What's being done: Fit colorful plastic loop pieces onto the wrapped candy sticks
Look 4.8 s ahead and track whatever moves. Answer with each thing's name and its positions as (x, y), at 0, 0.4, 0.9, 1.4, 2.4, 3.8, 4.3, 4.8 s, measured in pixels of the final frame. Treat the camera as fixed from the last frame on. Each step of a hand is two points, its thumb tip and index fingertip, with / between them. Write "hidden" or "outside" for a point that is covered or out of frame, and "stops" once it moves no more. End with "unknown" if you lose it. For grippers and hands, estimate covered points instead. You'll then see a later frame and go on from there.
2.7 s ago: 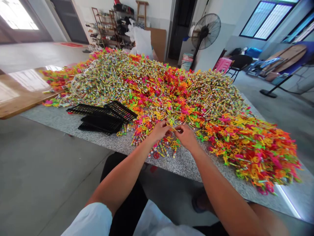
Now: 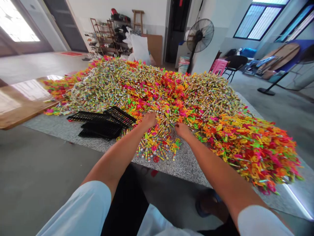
yellow plastic loop piece: hidden (150, 115) (167, 124) (167, 126) (171, 129) hidden hidden hidden
wrapped candy stick: hidden (171, 125) (177, 129) (174, 131) (176, 132) hidden hidden hidden
pink plastic loop piece: hidden hidden hidden hidden hidden hidden (170, 118) (177, 129)
left hand: (157, 121)/(156, 117) (152, 114)/(151, 112) (167, 124)/(167, 124) (167, 127)/(165, 128) (171, 130)/(172, 134) (164, 112)/(164, 112) (167, 120)/(167, 118) (175, 128)/(177, 132)
right hand: (175, 128)/(174, 128) (172, 126)/(173, 124) (174, 132)/(174, 130) (172, 133)/(172, 130) (175, 134)/(174, 129) (178, 129)/(180, 129) (181, 127)/(182, 127) (182, 133)/(181, 133)

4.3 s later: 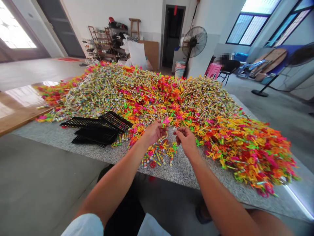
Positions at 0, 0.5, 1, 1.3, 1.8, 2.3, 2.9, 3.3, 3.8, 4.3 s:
pink plastic loop piece: (166, 122) (173, 134) (172, 136) (172, 136) (174, 137) (175, 137) (173, 139) (173, 140) (174, 142) hidden
wrapped candy stick: (176, 132) (180, 137) (177, 140) (178, 141) (178, 141) (179, 141) (179, 142) (179, 144) (178, 146) (218, 126)
left hand: (163, 125)/(163, 122) (171, 133)/(174, 136) (171, 135)/(171, 137) (171, 136)/(171, 137) (174, 137)/(174, 139) (174, 138)/(174, 140) (175, 141)/(175, 141) (175, 137)/(174, 142) (176, 138)/(176, 144) (150, 123)/(150, 122)
right hand: (178, 131)/(178, 131) (178, 137)/(178, 137) (175, 141)/(175, 140) (178, 141)/(177, 140) (180, 141)/(180, 142) (181, 140)/(180, 141) (178, 142)/(179, 141) (174, 146)/(176, 144) (177, 147)/(177, 145) (222, 124)/(217, 125)

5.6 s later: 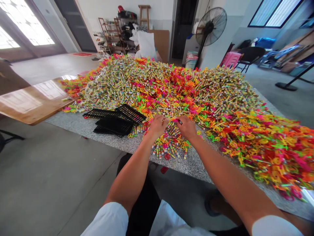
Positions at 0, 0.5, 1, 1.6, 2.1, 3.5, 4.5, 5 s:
pink plastic loop piece: (175, 121) (170, 122) (157, 117) (161, 118) (163, 119) (177, 120) (182, 127) (182, 129)
wrapped candy stick: hidden hidden hidden hidden (180, 130) (184, 124) (186, 130) (186, 134)
left hand: (167, 119)/(168, 121) (168, 121)/(170, 122) (164, 118)/(163, 119) (164, 117)/(162, 118) (166, 118)/(165, 118) (177, 122)/(176, 123) (183, 128)/(180, 132) (183, 127)/(183, 132)
right hand: (176, 121)/(175, 119) (172, 121)/(169, 120) (178, 132)/(175, 131) (179, 132)/(178, 130) (180, 133)/(181, 132) (184, 125)/(182, 124) (183, 132)/(183, 131) (183, 135)/(182, 132)

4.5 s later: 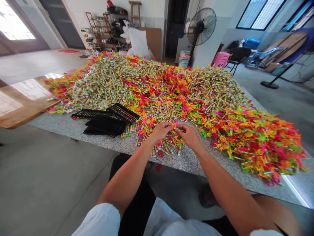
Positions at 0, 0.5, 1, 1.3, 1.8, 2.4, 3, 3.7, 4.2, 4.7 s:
pink plastic loop piece: (175, 125) (175, 127) (180, 129) (219, 116) hidden hidden hidden hidden hidden hidden
wrapped candy stick: (179, 128) (179, 132) (186, 132) (224, 115) hidden hidden hidden hidden hidden hidden
yellow plastic loop piece: hidden hidden hidden hidden hidden (163, 119) (174, 123) (178, 124) (177, 125) (181, 124)
wrapped candy stick: hidden hidden hidden hidden hidden (178, 125) (181, 128) (182, 129) (181, 130) (197, 123)
left hand: (176, 126)/(173, 129) (176, 125)/(176, 130) (174, 124)/(172, 130) (152, 120)/(148, 117) (154, 122)/(152, 117) (166, 121)/(166, 117) (175, 125)/(174, 116) (175, 122)/(172, 123) (175, 123)/(173, 125) (177, 123)/(178, 128)
right hand: (176, 130)/(176, 129) (176, 133)/(175, 130) (183, 133)/(183, 131) (228, 111)/(225, 111) (172, 125)/(173, 124) (176, 128)/(176, 126) (181, 130)/(179, 127) stops

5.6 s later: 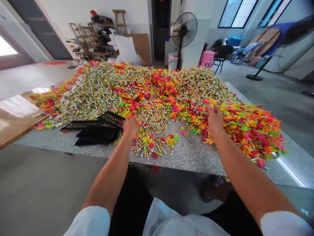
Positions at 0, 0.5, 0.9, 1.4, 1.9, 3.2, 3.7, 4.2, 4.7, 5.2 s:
pink plastic loop piece: hidden (138, 121) (150, 119) (155, 125) (155, 129) (165, 133) (168, 137) (169, 137) stops
yellow plastic loop piece: hidden hidden hidden hidden hidden (160, 134) (163, 135) (165, 134) stops
wrapped candy stick: hidden hidden hidden hidden (174, 142) (177, 136) (175, 138) (175, 139) (176, 139) (178, 140)
left hand: (139, 121)/(138, 120) (138, 123)/(138, 123) (151, 122)/(149, 124) (154, 127)/(152, 129) (158, 131)/(155, 134) (168, 137)/(167, 138) (170, 139)/(170, 140) (170, 135)/(171, 140) (173, 137)/(173, 140) (173, 139)/(174, 141)
right hand: (206, 109)/(207, 105) (164, 127)/(166, 126) (167, 128)/(167, 127) (180, 138)/(180, 137) (176, 144)/(175, 143) (177, 136)/(176, 135) (174, 140)/(172, 138) (174, 140)/(172, 139) (176, 140)/(174, 138) (179, 142)/(176, 139)

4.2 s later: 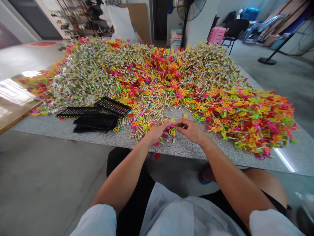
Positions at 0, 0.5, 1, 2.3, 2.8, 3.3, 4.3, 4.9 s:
pink plastic loop piece: (171, 124) (173, 124) (173, 124) (177, 131) (178, 132) (181, 134) (183, 136) (181, 131)
yellow plastic loop piece: (166, 121) (168, 121) (168, 122) (173, 130) (178, 135) (180, 138) (188, 141) hidden
wrapped candy stick: (177, 126) (179, 126) (180, 128) (183, 132) (180, 128) (182, 130) (180, 129) (179, 132)
left hand: (172, 122)/(173, 127) (175, 124)/(175, 127) (176, 126)/(176, 129) (178, 132)/(179, 131) (175, 132)/(180, 129) (178, 136)/(182, 133) (180, 130)/(182, 127) (181, 129)/(179, 127)
right hand: (176, 127)/(174, 126) (178, 127)/(176, 125) (182, 129)/(178, 127) (182, 134)/(181, 133) (183, 129)/(181, 128) (183, 132)/(182, 129) (185, 132)/(183, 129) (186, 129)/(186, 127)

